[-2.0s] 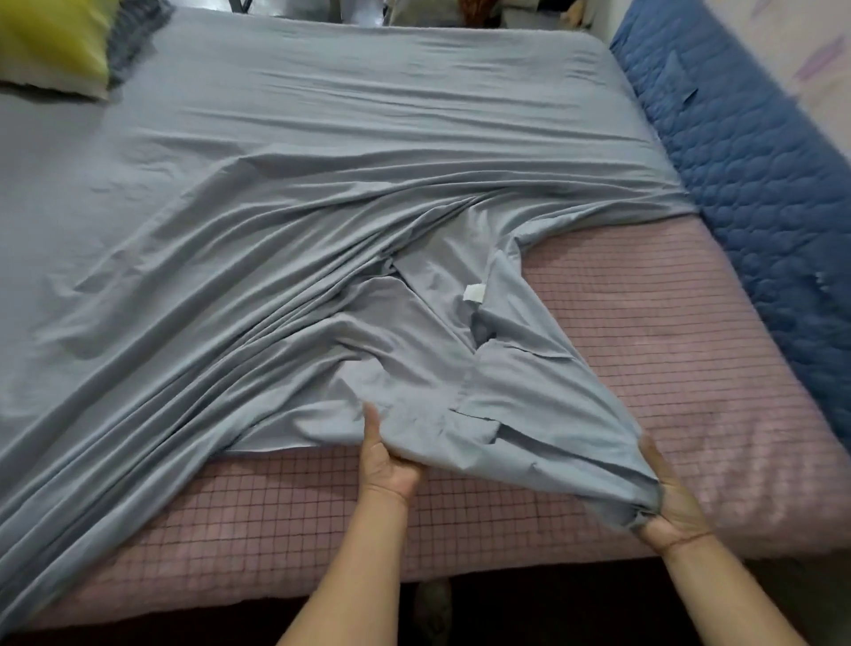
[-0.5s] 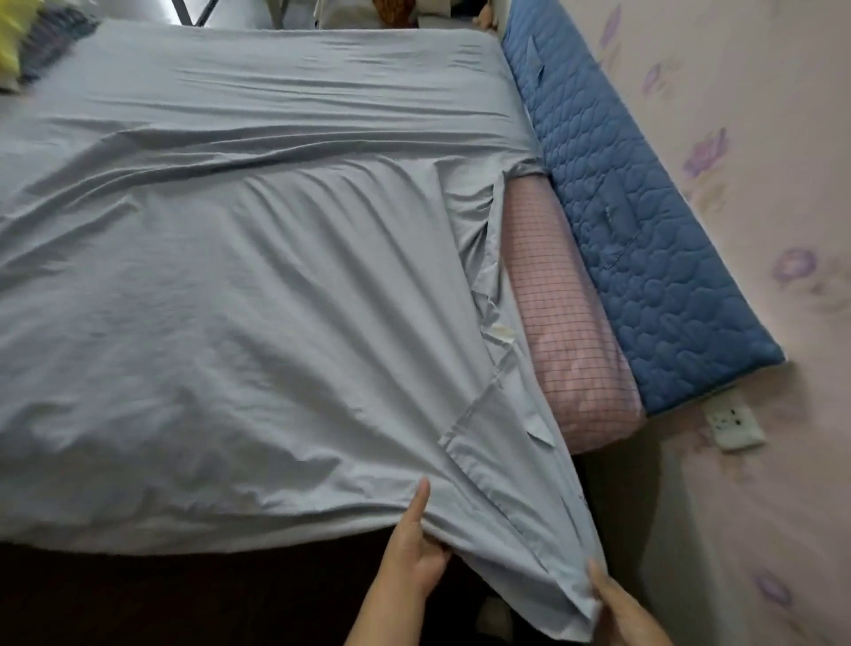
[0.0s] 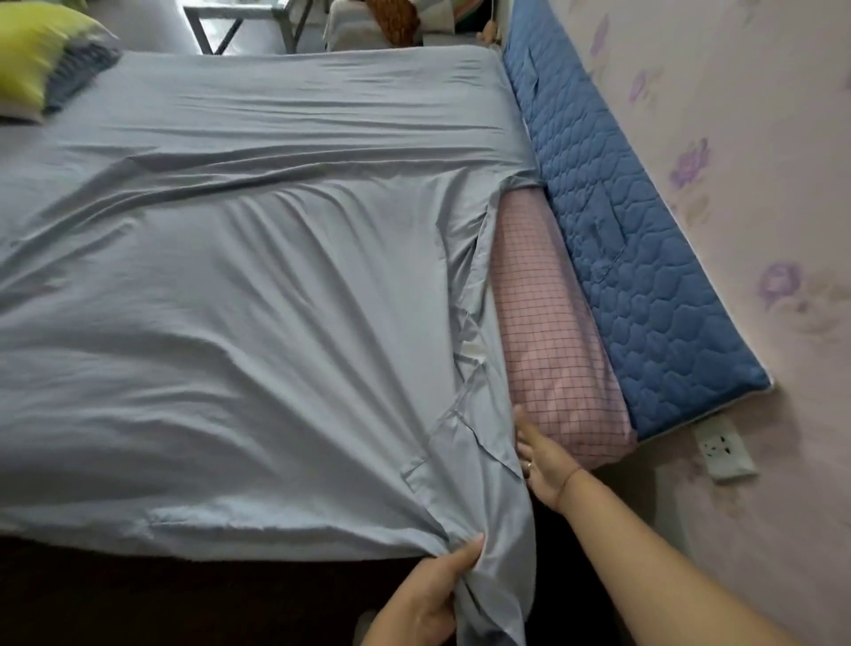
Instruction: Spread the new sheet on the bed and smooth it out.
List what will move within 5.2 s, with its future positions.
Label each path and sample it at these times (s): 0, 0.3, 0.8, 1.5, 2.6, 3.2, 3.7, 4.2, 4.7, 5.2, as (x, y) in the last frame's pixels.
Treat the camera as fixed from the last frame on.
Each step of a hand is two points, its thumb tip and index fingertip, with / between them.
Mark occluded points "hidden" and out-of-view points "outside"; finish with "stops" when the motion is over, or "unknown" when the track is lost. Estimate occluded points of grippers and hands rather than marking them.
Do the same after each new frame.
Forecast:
grey bed sheet: (266, 306) (249, 307) (272, 283) (273, 286) (339, 304) (374, 269) (425, 229) (478, 237) (507, 246) (503, 259)
left hand: (496, 538)/(502, 546) (488, 541)/(494, 539) (422, 426)/(461, 443) (380, 455)/(392, 455) (412, 519)/(418, 544) (470, 417)/(478, 435) (525, 338)/(531, 354) (613, 325)/(609, 348) (611, 339)/(617, 365) (601, 337)/(622, 378)
right hand: (505, 400)/(491, 430) (467, 396)/(461, 406) (511, 423)/(499, 422) (572, 427)/(554, 432) (610, 501)/(598, 513) (616, 399)/(613, 407) (602, 389)/(602, 392) (641, 403)/(647, 404) (664, 384)/(652, 403) (628, 404)/(649, 407)

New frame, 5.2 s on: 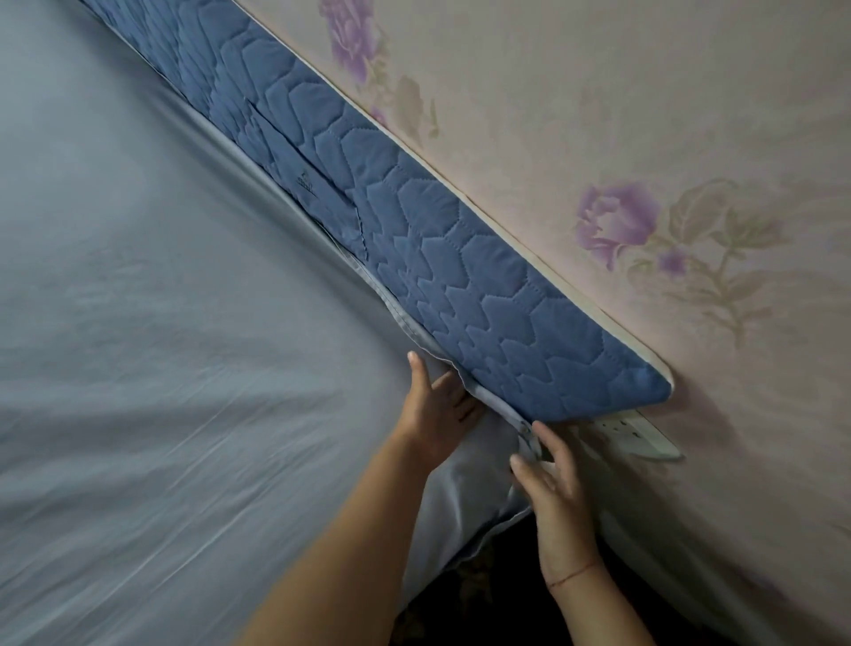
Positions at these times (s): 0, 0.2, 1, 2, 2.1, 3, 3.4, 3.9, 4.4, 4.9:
grey bed sheet: (186, 360) (182, 357) (155, 336) (33, 259) (14, 252) outside outside outside outside outside
left hand: (416, 350)/(471, 370) (362, 358)/(393, 368) (269, 315)/(230, 286) (148, 235)/(101, 222) (147, 232)/(103, 221) (155, 247)/(116, 235) (126, 177)/(95, 173) stops
right hand: (502, 449)/(524, 421) (439, 434)/(433, 400) (398, 337)/(420, 321) (301, 255)/(333, 245) (298, 259)/(331, 244) (181, 141)/(210, 125) (192, 146)/(223, 142) (128, 99)/(150, 90) (141, 80)/(183, 97) (132, 79)/(167, 86)

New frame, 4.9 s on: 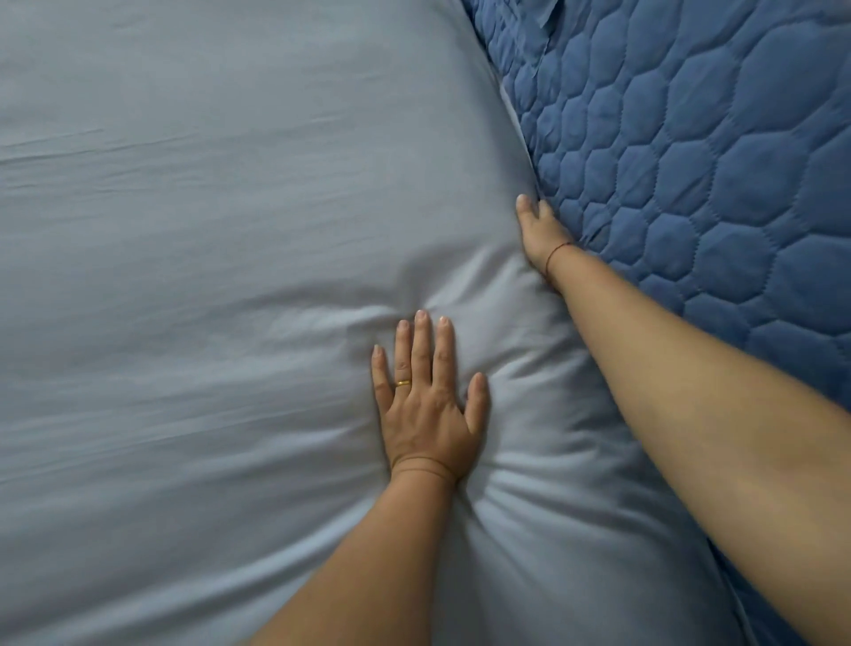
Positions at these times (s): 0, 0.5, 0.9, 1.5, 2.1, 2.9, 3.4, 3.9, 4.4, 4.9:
grey bed sheet: (293, 320) (345, 380) (340, 486) outside outside outside outside outside outside outside
left hand: (474, 371)/(435, 321) (477, 374)/(436, 317) (547, 608)/(470, 512) outside outside outside outside outside outside outside
right hand: (519, 194)/(538, 201) (650, 596)/(671, 534) outside outside outside outside outside outside outside outside

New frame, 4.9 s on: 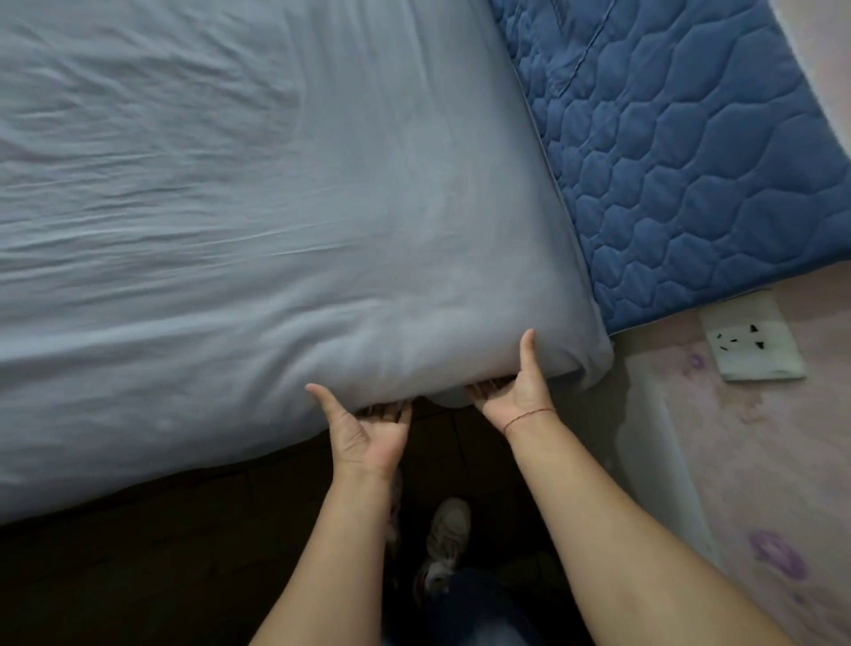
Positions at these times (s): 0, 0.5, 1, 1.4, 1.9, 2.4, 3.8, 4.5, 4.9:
grey bed sheet: (286, 226) (251, 189) (220, 153) (241, 179) (273, 204) (198, 183) (70, 242) (62, 234) (16, 266)
left hand: (314, 364)/(365, 364) (275, 323)/(323, 299) (223, 253)/(285, 233) (270, 307)/(311, 273) (343, 387)/(357, 394) (211, 442)/(250, 472) (12, 401)/outside outside outside
right hand: (522, 324)/(490, 336) (619, 294)/(561, 283) (627, 131)/(546, 149) (624, 211)/(557, 212) (586, 312)/(567, 336) (483, 372)/(457, 407) (184, 368)/(202, 320) (175, 372)/(203, 329) (185, 416)/(210, 370)

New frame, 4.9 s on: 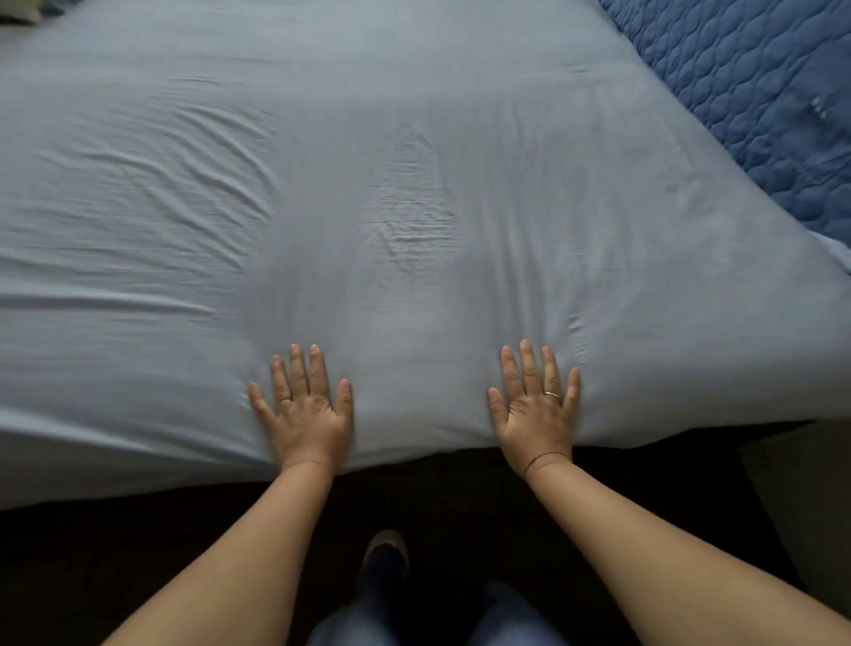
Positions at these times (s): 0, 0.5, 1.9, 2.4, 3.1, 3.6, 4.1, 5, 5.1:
grey bed sheet: (386, 246) (370, 241) (339, 202) (359, 229) (398, 219) (393, 210) (396, 213) (386, 239) (381, 235)
left hand: (344, 382)/(311, 350) (262, 437)/(271, 446) (282, 286)/(310, 279) (322, 385)/(337, 370) (283, 349)/(317, 318) (294, 341)/(314, 312) (309, 379)/(336, 353) (303, 407)/(309, 419) (316, 420)/(335, 454)
right hand: (495, 389)/(508, 356) (549, 439)/(556, 431) (511, 283)/(488, 270) (511, 363)/(485, 340) (599, 361)/(532, 342) (582, 342)/(540, 317) (583, 352)/(559, 326) (617, 409)/(614, 411) (636, 414)/(641, 438)

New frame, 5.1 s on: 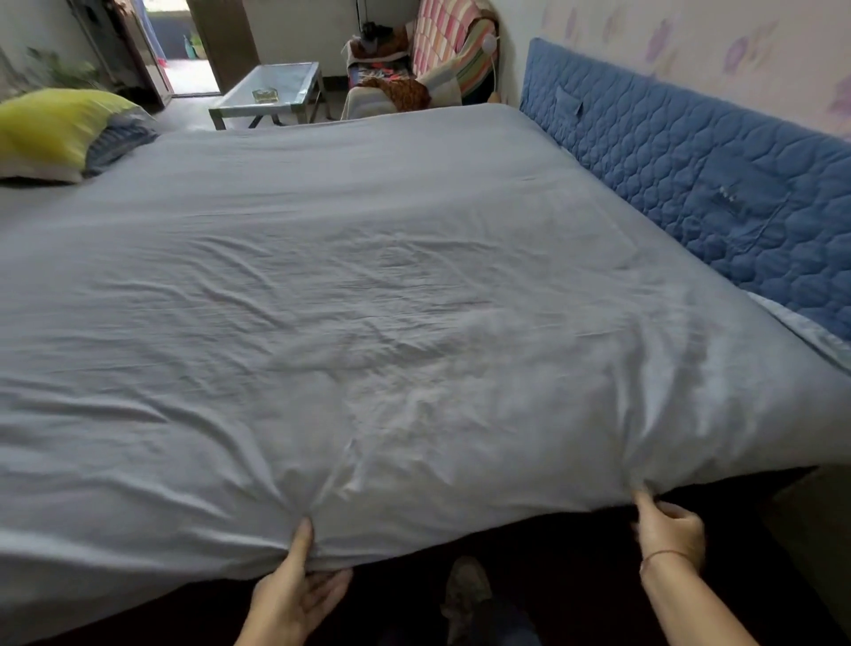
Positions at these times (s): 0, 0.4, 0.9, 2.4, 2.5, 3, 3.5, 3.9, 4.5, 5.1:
grey bed sheet: (372, 333) (374, 332) (381, 333) (292, 344) (292, 344) (292, 344) (114, 294) (105, 321) (46, 339) outside
left hand: (320, 517)/(339, 554) (356, 359)/(351, 352) (304, 451)/(261, 431) outside outside (4, 355)/(10, 352) (16, 370)/(10, 359) (16, 381)/(7, 356) outside outside
right hand: (631, 479)/(642, 504) (416, 370)/(436, 339) (537, 409)/(565, 385) (428, 424)/(468, 398) (378, 398)/(420, 376) (231, 321)/(279, 303) (243, 253)/(281, 239) (243, 249)/(271, 237) (15, 372)/(59, 341) outside

